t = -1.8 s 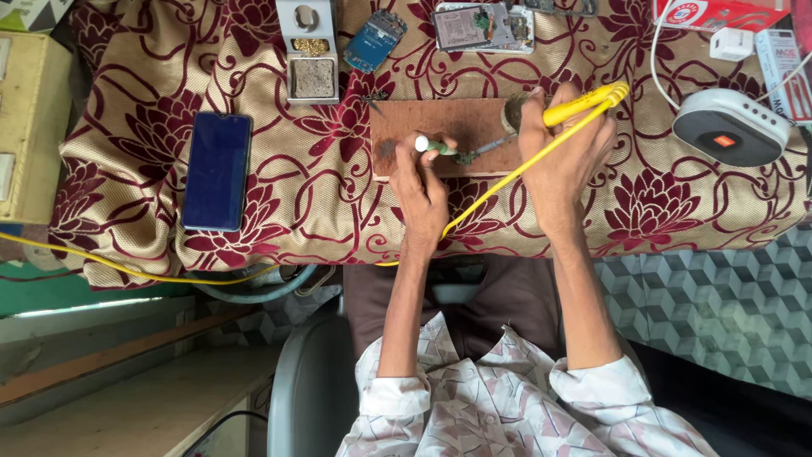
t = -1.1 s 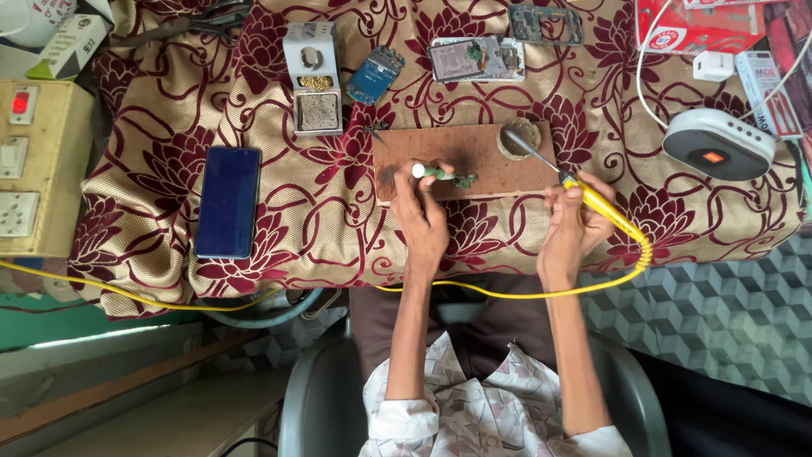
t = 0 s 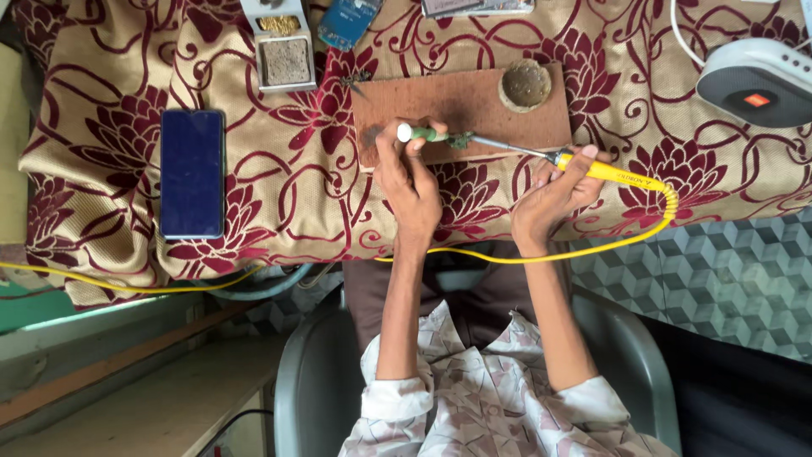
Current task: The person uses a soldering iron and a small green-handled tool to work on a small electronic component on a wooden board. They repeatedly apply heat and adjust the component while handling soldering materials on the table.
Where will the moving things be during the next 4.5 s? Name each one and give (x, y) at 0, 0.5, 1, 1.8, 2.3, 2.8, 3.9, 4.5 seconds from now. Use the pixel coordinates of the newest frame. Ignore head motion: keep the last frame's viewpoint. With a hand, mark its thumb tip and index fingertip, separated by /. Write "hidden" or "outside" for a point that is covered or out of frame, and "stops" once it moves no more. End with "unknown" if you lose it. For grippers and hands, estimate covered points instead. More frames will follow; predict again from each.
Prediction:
yellow soldering iron: (567, 161) (565, 163) (552, 139) (538, 91) (634, 147) (602, 135) (651, 192) (607, 176)
left hand: (410, 141)/(413, 123) (413, 137)/(413, 122) (418, 136)/(421, 120) (416, 135)/(420, 120) (409, 135)/(417, 122) (415, 136)/(414, 124) (398, 153)/(395, 135) (399, 155)/(398, 140)
right hand: (595, 149)/(575, 160) (584, 148)/(569, 159) (533, 115)/(536, 145) (515, 78)/(530, 118) (654, 140)/(638, 140) (601, 130)/(605, 120) (647, 200)/(660, 187) (631, 187)/(613, 171)

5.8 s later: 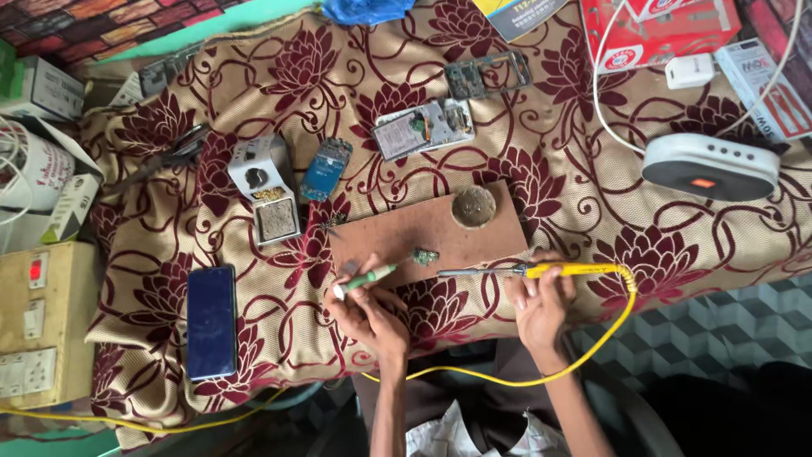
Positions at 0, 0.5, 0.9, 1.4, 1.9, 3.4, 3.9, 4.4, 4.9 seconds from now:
green-handled screwdriver: (373, 275) (373, 276) (379, 288) (366, 288) (385, 284) (418, 286) (394, 297) (406, 275) (410, 266)
small green circuit board: (425, 256) (425, 256) (428, 278) (417, 277) (408, 266) (432, 261) stops
left hand: (355, 289)/(352, 277) (356, 291)/(352, 281) (363, 296)/(362, 286) (358, 302)/(353, 291) (378, 303)/(373, 297) (408, 302)/(401, 294) (385, 306)/(381, 300) (393, 288)/(388, 282) (401, 275)/(395, 268)
right hand: (560, 268)/(547, 260) (563, 269)/(540, 262) (562, 268)/(540, 262) (565, 269)/(544, 263) (566, 265)/(546, 261) (578, 268)/(553, 261) (572, 264)/(551, 256) (579, 264)/(553, 259) (580, 263)/(556, 257)

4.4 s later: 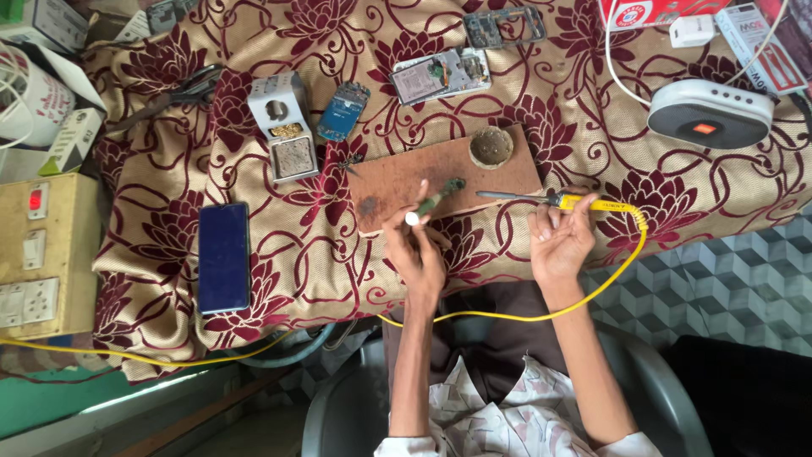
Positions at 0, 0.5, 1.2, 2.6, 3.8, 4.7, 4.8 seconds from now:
yellow soldering iron: (563, 201) (563, 200) (562, 199) (558, 194) (554, 190) (544, 178) (541, 185)
green-handled screwdriver: (430, 204) (436, 193) (413, 198) (397, 209) (404, 210) (411, 210) (416, 212)
small green circuit board: (454, 185) (452, 187) (441, 189) (436, 189) (436, 189) (444, 197) (445, 196)
left hand: (417, 217)/(413, 210) (426, 203)/(422, 195) (401, 208)/(398, 202) (389, 219)/(379, 212) (395, 220)/(383, 212) (400, 219)/(394, 210) (403, 220)/(399, 211)
right hand: (596, 199)/(571, 194) (596, 199)/(572, 194) (594, 195)/(571, 198) (586, 190)/(567, 190) (581, 184)/(561, 193) (567, 167)/(546, 173) (563, 175)/(539, 181)

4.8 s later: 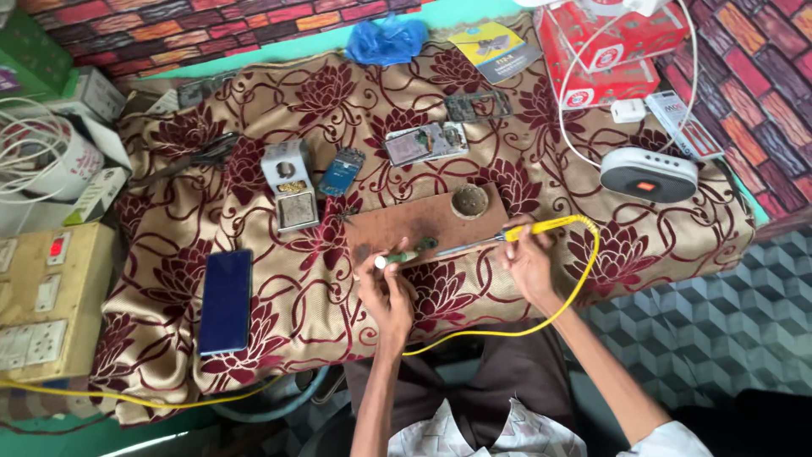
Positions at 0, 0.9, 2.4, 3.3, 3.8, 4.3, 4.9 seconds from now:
yellow soldering iron: (510, 235) (521, 226) (521, 223) (522, 222) (522, 223) (517, 225) (515, 229)
green-handled screwdriver: (401, 258) (390, 254) (403, 249) (382, 246) (384, 250) (388, 251) (394, 250)
left hand: (389, 265)/(385, 257) (381, 258)/(376, 252) (393, 249)/(391, 242) (372, 254)/(366, 243) (371, 258)/(366, 248) (376, 256)/(368, 244) (385, 262)/(377, 237)
right hand: (527, 226)/(508, 231) (542, 216)/(528, 227) (539, 214)/(525, 222) (541, 213)/(528, 221) (541, 213)/(526, 223) (539, 217)/(519, 223) (527, 226)/(514, 220)

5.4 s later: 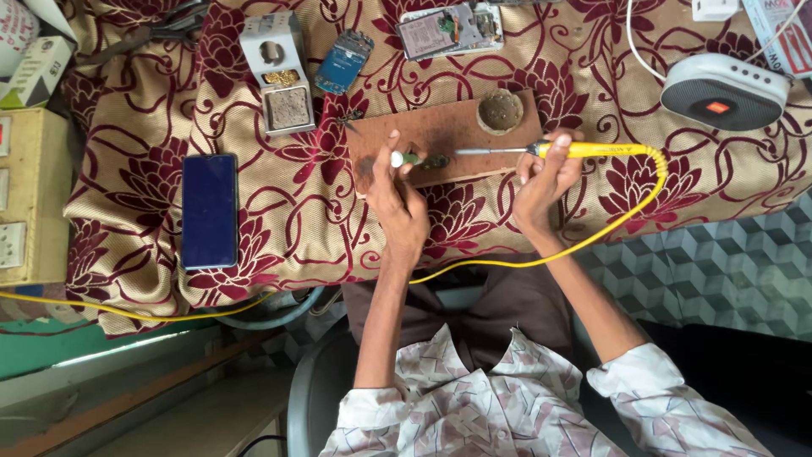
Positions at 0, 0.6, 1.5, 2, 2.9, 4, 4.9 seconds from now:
yellow soldering iron: (546, 150) (526, 158) (476, 105) (462, 127) (472, 104) (477, 109) (478, 116)
green-handled screwdriver: (411, 159) (406, 157) (401, 154) (405, 157) (399, 157) (394, 150) (382, 152)
left hand: (397, 175)/(389, 132) (393, 171)/(381, 131) (388, 169)/(375, 133) (392, 166)/(378, 135) (386, 163)/(377, 147) (384, 147)/(377, 118) (370, 146)/(358, 117)
right hand: (563, 140)/(546, 142) (537, 148)/(534, 144) (454, 102)/(463, 100) (437, 129)/(453, 121) (443, 110)/(459, 100) (452, 113)/(468, 108) (456, 114)/(466, 112)

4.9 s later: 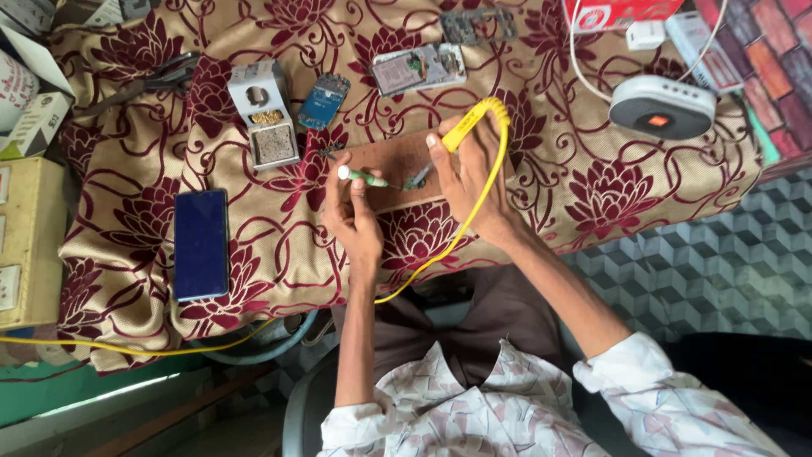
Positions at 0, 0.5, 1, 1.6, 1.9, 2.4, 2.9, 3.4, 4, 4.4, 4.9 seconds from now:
yellow soldering iron: (452, 141) (452, 143) (462, 135) (455, 153) (467, 180) (470, 186) (523, 170) (536, 171) (524, 170) (517, 167) (531, 167)
green-handled screwdriver: (368, 179) (384, 174) (376, 179) (378, 180) (382, 181) (377, 181) (369, 177) (375, 186) (385, 191) (385, 193) (373, 191)
left hand: (357, 174)/(344, 148) (371, 183)/(368, 142) (371, 181)/(353, 152) (373, 188)/(362, 155) (374, 184)/(360, 156) (375, 180)/(349, 157) (371, 180)/(345, 158) (376, 189)/(350, 174) (384, 189)/(360, 180) (388, 192)/(363, 184) (363, 194)/(322, 196)
right hand: (432, 140)/(441, 138) (435, 144)/(442, 141) (442, 136)/(451, 131) (434, 155)/(445, 153) (448, 177)/(459, 172) (448, 178)/(458, 175) (519, 173)/(532, 161) (531, 179)/(546, 169) (520, 177)/(531, 159) (519, 175)/(526, 157) (529, 174)/(535, 162)

